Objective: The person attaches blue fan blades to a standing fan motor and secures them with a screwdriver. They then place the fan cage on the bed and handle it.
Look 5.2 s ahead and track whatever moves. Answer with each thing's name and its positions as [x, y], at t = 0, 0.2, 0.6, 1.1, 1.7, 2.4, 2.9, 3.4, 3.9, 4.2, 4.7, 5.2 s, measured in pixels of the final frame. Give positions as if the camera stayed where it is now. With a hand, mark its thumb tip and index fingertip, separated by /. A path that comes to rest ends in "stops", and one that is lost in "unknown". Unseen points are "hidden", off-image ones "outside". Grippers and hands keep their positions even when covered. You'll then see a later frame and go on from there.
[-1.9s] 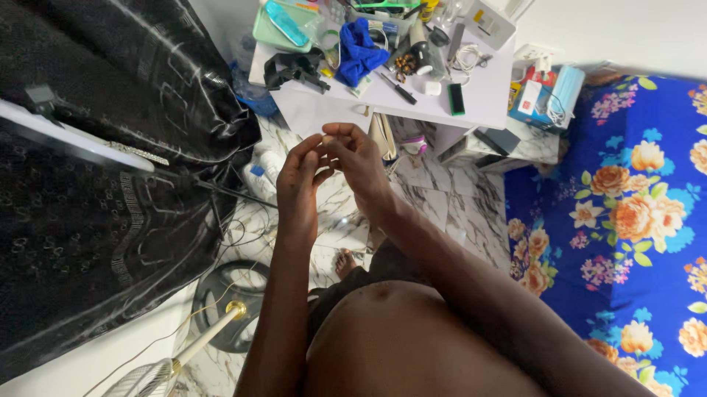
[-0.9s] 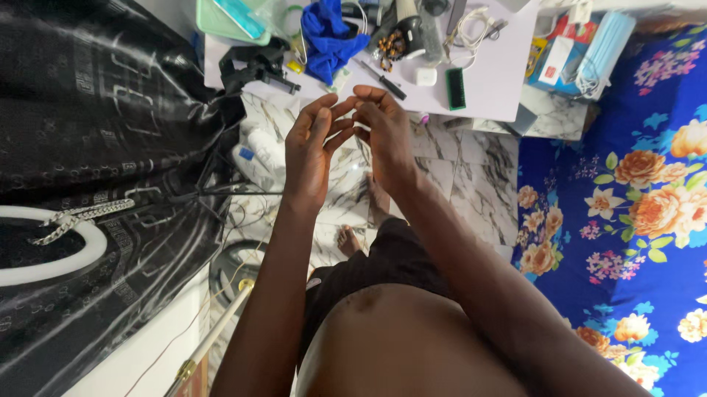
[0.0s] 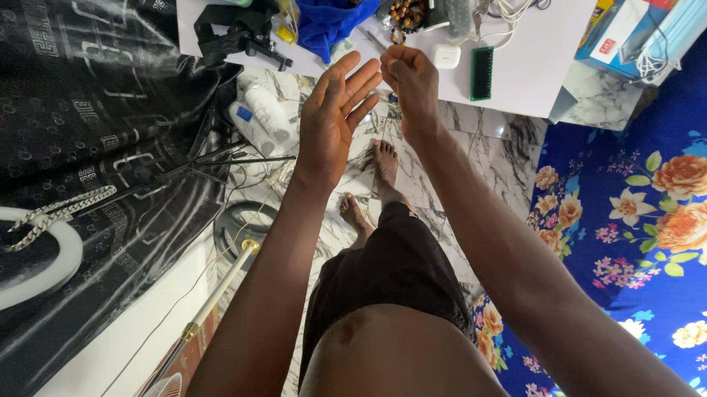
black-handled screwdriver: [377, 43] [377, 43] [377, 43] [385, 56] [388, 82] [293, 214] [255, 265] [248, 298] [278, 317] [271, 347] [293, 379] [322, 394]
left hand: [331, 73]/[355, 55] [327, 63]/[355, 43] [326, 57]/[357, 37] [328, 78]/[356, 59] [319, 172]/[346, 133] [245, 260]/[262, 225] [233, 296]/[246, 277] [222, 333]/[240, 314] [255, 343]/[263, 319] [230, 355]/[240, 334] [265, 382]/[264, 367] outside/[299, 394]
right hand: [394, 61]/[391, 50] [391, 62]/[392, 50] [391, 61]/[391, 44] [391, 56]/[388, 46] [390, 84]/[384, 66] [297, 243]/[283, 216] [260, 321]/[260, 288] [249, 351]/[241, 324] [272, 369]/[259, 349] outside/[253, 370] outside outside

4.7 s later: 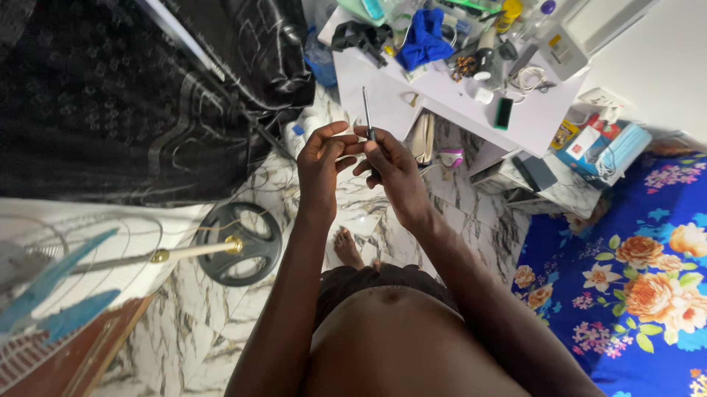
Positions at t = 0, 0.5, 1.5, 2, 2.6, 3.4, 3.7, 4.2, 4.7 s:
black-handled screwdriver: [370, 133] [363, 204] [218, 273] [144, 335] [128, 369] [34, 383] [1, 391] outside outside
left hand: [337, 142]/[344, 128] [329, 214]/[335, 203] [195, 279]/[199, 264] [127, 338]/[132, 320] [92, 369]/[120, 344] [34, 380]/[64, 350] [20, 382]/[42, 339] [49, 338]/[56, 318] [31, 345]/[34, 326]
right hand: [369, 143]/[356, 133] [363, 215]/[349, 203] [211, 284]/[209, 277] [139, 351]/[144, 336] [123, 394]/[130, 369] [36, 392]/[22, 373] outside outside outside

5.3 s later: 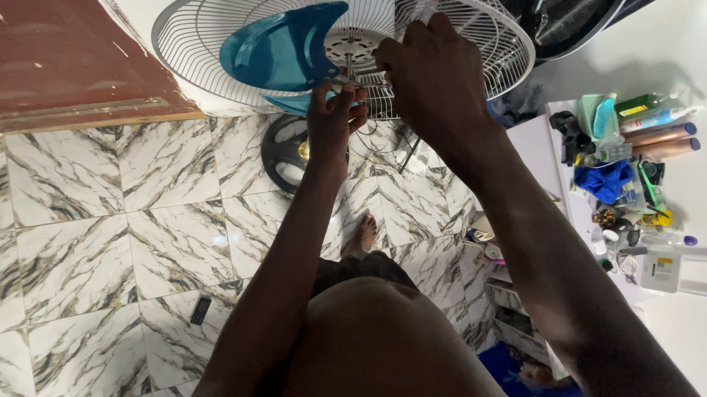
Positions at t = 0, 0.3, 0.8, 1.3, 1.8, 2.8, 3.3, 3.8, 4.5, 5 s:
black-handled screwdriver: [376, 69] [375, 71] [371, 70] [370, 70] [375, 70] [365, 58] [366, 61] [364, 62] [364, 62] [377, 60]
left hand: [350, 86]/[343, 81] [346, 85]/[343, 82] [342, 91]/[341, 85] [349, 95]/[342, 85] [345, 91]/[343, 85] [339, 99]/[340, 98] [340, 101]/[345, 94] [337, 106]/[343, 93] [352, 85]/[353, 98] [343, 80]/[334, 79]
right hand: [394, 71]/[390, 64] [390, 71]/[385, 63] [383, 65]/[382, 59] [382, 63]/[375, 61] [390, 58]/[384, 65] [372, 55]/[373, 43] [369, 59]/[372, 35] [374, 58]/[380, 30] [362, 62]/[385, 39] [365, 56]/[394, 37]

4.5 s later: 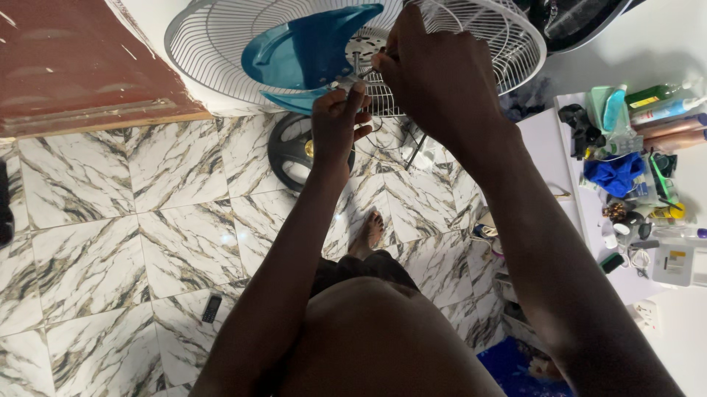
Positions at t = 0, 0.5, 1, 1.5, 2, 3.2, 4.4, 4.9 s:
left hand: [364, 84]/[364, 97] [356, 79]/[345, 78] [349, 75]/[353, 80] [356, 86]/[348, 82] stops
right hand: [376, 61]/[400, 39] [379, 56]/[408, 36] [386, 48]/[396, 21] [376, 51]/[399, 34] [388, 61]/[405, 22] [390, 61]/[404, 46] [380, 64]/[410, 20] [379, 60]/[414, 13]

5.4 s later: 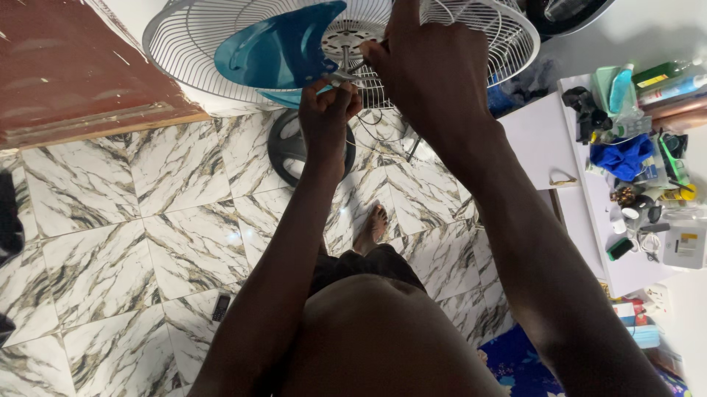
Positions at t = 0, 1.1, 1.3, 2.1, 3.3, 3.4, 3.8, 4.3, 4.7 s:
black-handled screwdriver: [376, 51] [366, 68] [365, 67] [365, 59] [367, 67] [367, 68] [381, 73] [378, 80] [383, 88]
right hand: [364, 46]/outside [367, 63]/[385, 47] [368, 55]/[388, 41] [380, 44]/[391, 9] [373, 48]/[392, 9] [376, 56]/[390, 47] [386, 75]/[390, 68] [384, 83]/[400, 81] [383, 97]/[391, 91]

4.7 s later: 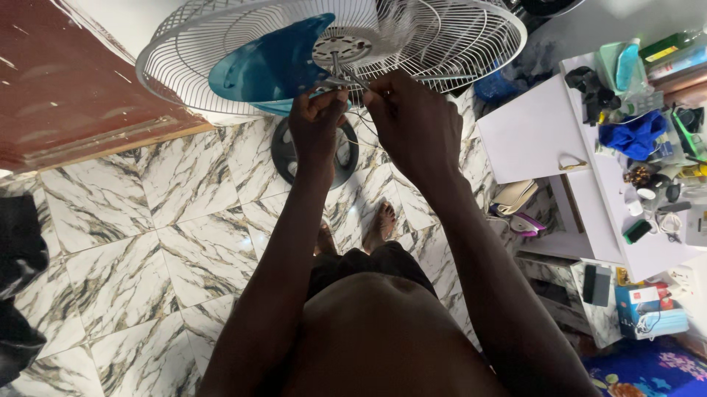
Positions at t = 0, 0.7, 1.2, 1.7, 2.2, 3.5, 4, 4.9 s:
black-handled screwdriver: [366, 87] [364, 103] [367, 112] [364, 119] [372, 129] [511, 190] [564, 244] [632, 312]
left hand: [341, 97]/[329, 88] [341, 95]/[334, 98] [338, 107]/[318, 92] [337, 118]/[341, 118] [348, 129]/[351, 125] [467, 195]/[466, 193] [522, 242]/[527, 234] [632, 313]/[628, 299]
right hand: [366, 96]/[375, 90] [371, 110]/[361, 112] [375, 117]/[361, 118] [371, 128]/[359, 125] [377, 141]/[371, 125] [517, 202]/[504, 184] [578, 256]/[556, 237] [633, 339]/[626, 320]

